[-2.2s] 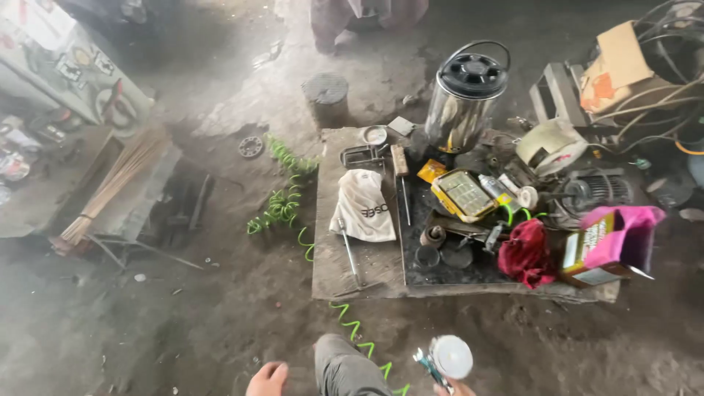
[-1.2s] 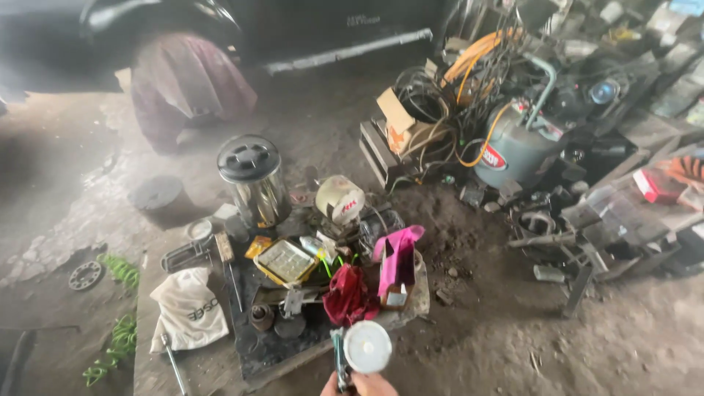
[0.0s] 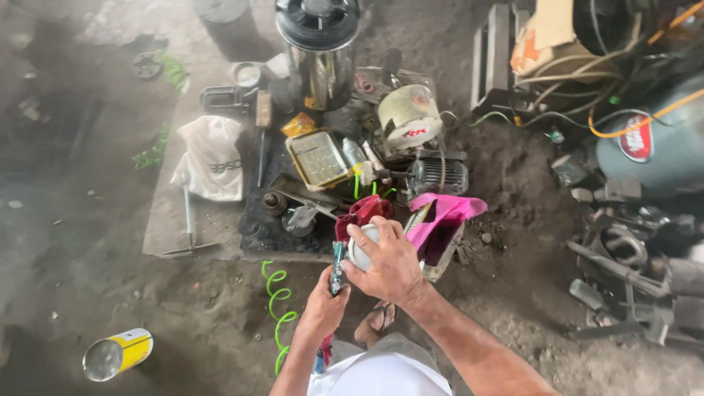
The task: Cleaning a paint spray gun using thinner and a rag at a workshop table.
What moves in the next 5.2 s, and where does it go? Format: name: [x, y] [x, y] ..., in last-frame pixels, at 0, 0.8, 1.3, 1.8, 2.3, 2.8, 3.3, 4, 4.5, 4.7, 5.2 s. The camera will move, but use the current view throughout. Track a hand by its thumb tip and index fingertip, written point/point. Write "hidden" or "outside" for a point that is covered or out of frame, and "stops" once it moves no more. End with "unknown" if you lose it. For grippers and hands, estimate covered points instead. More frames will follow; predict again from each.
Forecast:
teal paint spray gun with metal cup: [343, 264] [342, 278] [344, 285] [338, 255] [341, 248] [350, 261] [348, 270] [346, 269] [347, 275] [342, 270] [302, 275]
round white spray cup lid: [364, 246] [356, 257] [366, 259] [369, 225] [371, 212] [429, 154] [437, 157] [444, 159] stops
pink straining cloth: [442, 218] [442, 218] [442, 218] [442, 218] [442, 218] [442, 218] [442, 218] [437, 227] [439, 208] [438, 203] [355, 241]
left hand: [347, 287]/[337, 268] [340, 301]/[345, 279] [339, 299]/[347, 276] [335, 279]/[329, 259] [340, 271]/[330, 253] [341, 285]/[338, 267] [339, 288]/[332, 275] [339, 291]/[330, 274] [336, 295]/[328, 276] [328, 294]/[321, 275] [295, 305]/[288, 289]
right hand: [345, 267]/[352, 227] [349, 281]/[342, 243] [369, 299]/[342, 274] [357, 257]/[370, 204] [366, 248]/[359, 206] [425, 186]/[418, 152] [428, 184]/[441, 146] [480, 206]/[470, 224] [476, 192]/[474, 191] [474, 186]/[473, 184] [404, 215]/[399, 215]

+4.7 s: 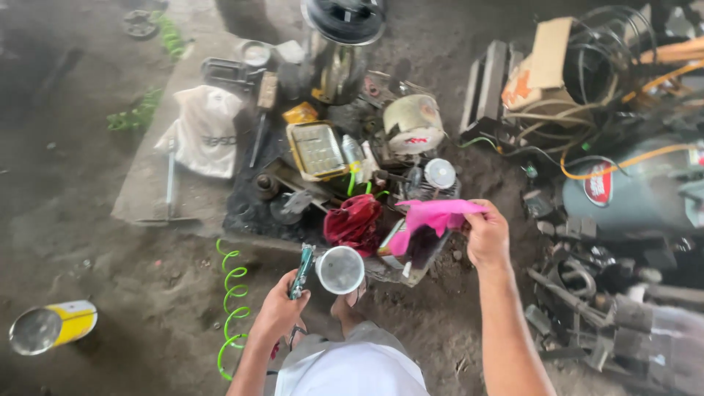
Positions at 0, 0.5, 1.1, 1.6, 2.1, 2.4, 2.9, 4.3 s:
teal paint spray gun with metal cup: [323, 271] [282, 270] [322, 301] [288, 315] [280, 304] [278, 306] [279, 304] [341, 293]
pink straining cloth: [431, 219] [324, 275] [157, 352] [284, 335] [304, 313] [296, 317] [284, 325] [252, 344]
left hand: [307, 293]/[302, 272] [270, 300]/[265, 282] [301, 330]/[300, 310] [299, 323]/[298, 307] [287, 322]/[284, 302] [288, 321]/[286, 301] [288, 320]/[285, 298] [301, 325]/[300, 298]
right hand: [467, 207]/[465, 205] [408, 226]/[402, 225] [311, 271]/[307, 266] [390, 305]/[379, 305] [395, 310]/[382, 298] [371, 347]/[361, 312] [370, 344]/[385, 318] [258, 380]/[255, 342]

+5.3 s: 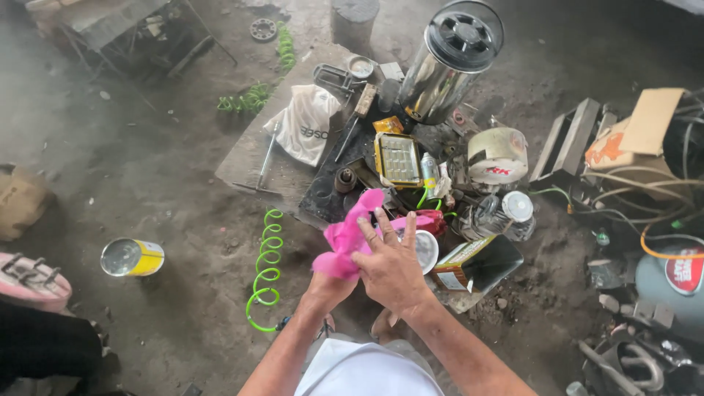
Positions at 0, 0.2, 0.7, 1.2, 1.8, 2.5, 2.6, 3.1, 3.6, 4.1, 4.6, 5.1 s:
teal paint spray gun with metal cup: [419, 252] [418, 247] [350, 255] [352, 247] [353, 249] [353, 255] [352, 254] [352, 254] [351, 260] [350, 263] [349, 265] [351, 270]
pink straining cloth: [349, 236] [348, 232] [387, 240] [406, 247] [396, 243] [392, 240] [391, 241] [385, 246] [384, 258] [385, 261] [382, 259] [383, 265]
left hand: [361, 263]/[361, 258] [356, 268]/[356, 261] [352, 266]/[348, 246] [358, 261]/[357, 241] [361, 264]/[360, 243] [365, 268]/[362, 249] [363, 267]/[362, 251] [361, 269]/[359, 251] [358, 276]/[355, 256] [354, 280]/[355, 259] [358, 281]/[357, 261] [358, 287]/[351, 269]
right hand: [362, 270]/[351, 252] [361, 263]/[355, 255] [417, 251]/[398, 237] [455, 283]/[437, 263] [422, 276]/[435, 258] [381, 297]/[379, 284] [381, 301]/[378, 283] [408, 277]/[416, 262] [402, 236]/[403, 232] [401, 223]/[398, 227] [397, 260]/[411, 215] [394, 265]/[398, 231]

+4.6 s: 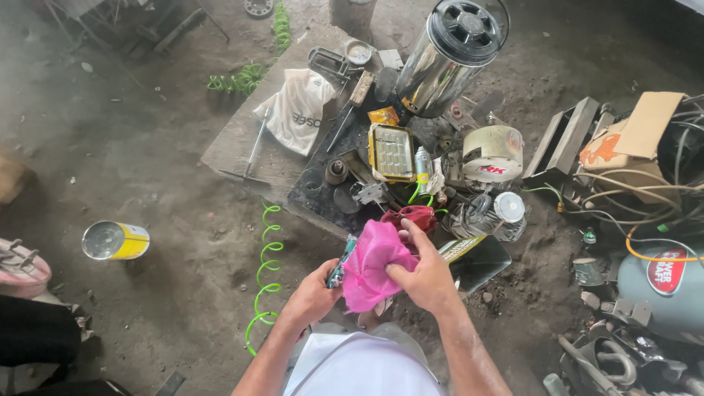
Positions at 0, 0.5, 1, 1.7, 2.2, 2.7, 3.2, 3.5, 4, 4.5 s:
teal paint spray gun with metal cup: [340, 267] [342, 272] [338, 269] [340, 270] [339, 272] [331, 275] [329, 283] [332, 296] [343, 295] [351, 290]
pink straining cloth: [374, 265] [375, 270] [373, 265] [382, 269] [374, 272] [368, 270] [359, 263] [354, 265] [364, 264] [374, 262]
metal stirring rod with white handle: [461, 288] [461, 288] [461, 288] [461, 288] [461, 288] [466, 279] [471, 272] [512, 250] [529, 243] [560, 244]
left hand: [349, 285]/[348, 264] [348, 290]/[342, 271] [348, 292]/[342, 270] [339, 292]/[348, 268] [340, 294]/[345, 270] [335, 300]/[343, 275] [349, 295]/[339, 275] [352, 296]/[348, 293] [363, 293]/[359, 289] [370, 291]/[366, 283]
right hand: [390, 267]/[406, 221] [386, 271]/[392, 235] [383, 263]/[400, 229] [386, 296]/[403, 265] [381, 283]/[389, 269] [408, 279]/[415, 260] [452, 295]/[455, 274] [489, 259]/[488, 253] [495, 263]/[489, 257] [501, 262]/[496, 256]

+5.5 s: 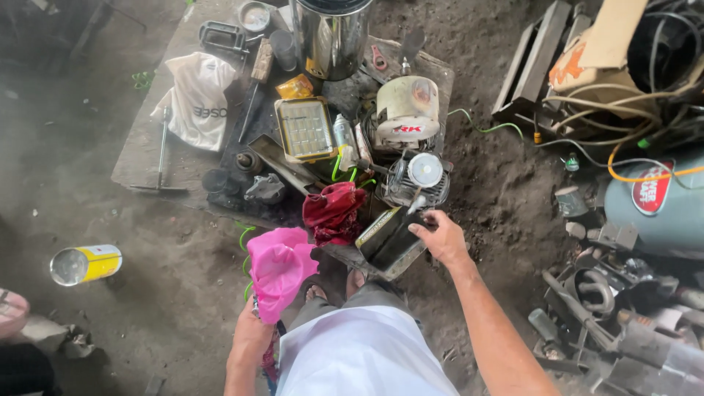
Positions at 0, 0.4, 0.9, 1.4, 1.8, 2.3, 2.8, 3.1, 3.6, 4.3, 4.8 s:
teal paint spray gun with metal cup: [255, 305] [246, 313] [245, 310] [248, 319] [265, 331] [279, 321] [286, 295] [293, 298] [302, 300] stops
pink straining cloth: [280, 268] [273, 276] [278, 279] [280, 283] [288, 289] [306, 282] [318, 275] [327, 284] [336, 291] [335, 295] [335, 298]
cut-open yellow rectangular thinner can: [392, 241] [393, 237] [393, 243] [387, 264] [389, 265] [388, 280] [404, 385] outside outside outside outside
left hand: [275, 302]/[274, 295] [266, 311]/[262, 294] [263, 315]/[262, 298] [268, 320]/[267, 304] [284, 326]/[282, 316] [297, 319]/[291, 302] [302, 314]/[293, 290] [304, 314]/[298, 292] [309, 322]/[304, 296] [303, 325]/[299, 298] [305, 330]/[298, 299]
right hand: [412, 230]/[418, 223] [429, 227]/[431, 224] [416, 268]/[415, 268] [392, 298]/[431, 253] [394, 293]/[422, 241] [406, 294]/[421, 237] [448, 375]/[435, 297] outside/[403, 318] outside/[370, 311] [392, 389]/[367, 306] [390, 390]/[370, 307]

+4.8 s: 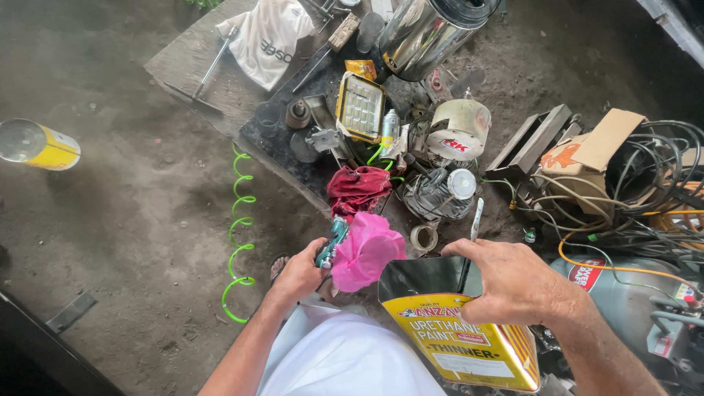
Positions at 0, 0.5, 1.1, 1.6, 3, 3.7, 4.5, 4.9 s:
teal paint spray gun with metal cup: [331, 245] [333, 246] [328, 243] [318, 241] [295, 254] [321, 243] [337, 246] [338, 248]
pink straining cloth: [365, 251] [367, 252] [362, 247] [354, 242] [334, 241] [357, 241] [371, 252] [372, 252]
cut-open yellow rectangular thinner can: [455, 321] [454, 316] [440, 300] [429, 283] [414, 231] [435, 246] stops
metal stirring rod with white handle: [471, 242] [471, 242] [471, 242] [471, 242] [471, 242] [524, 270] [596, 323] [598, 331]
left hand: [330, 269]/[328, 241] [331, 270]/[326, 242] [328, 266]/[325, 241] [324, 260]/[322, 240] [310, 265]/[307, 244] [330, 259]/[329, 243] [335, 266]/[339, 247] [336, 268]/[341, 249]
right hand: [462, 314]/[446, 250] [462, 309]/[445, 248] [463, 312]/[445, 244] [457, 318]/[446, 246] [399, 259]/[439, 236] [497, 274]/[504, 255] [534, 313]/[552, 291] [535, 321]/[553, 298]

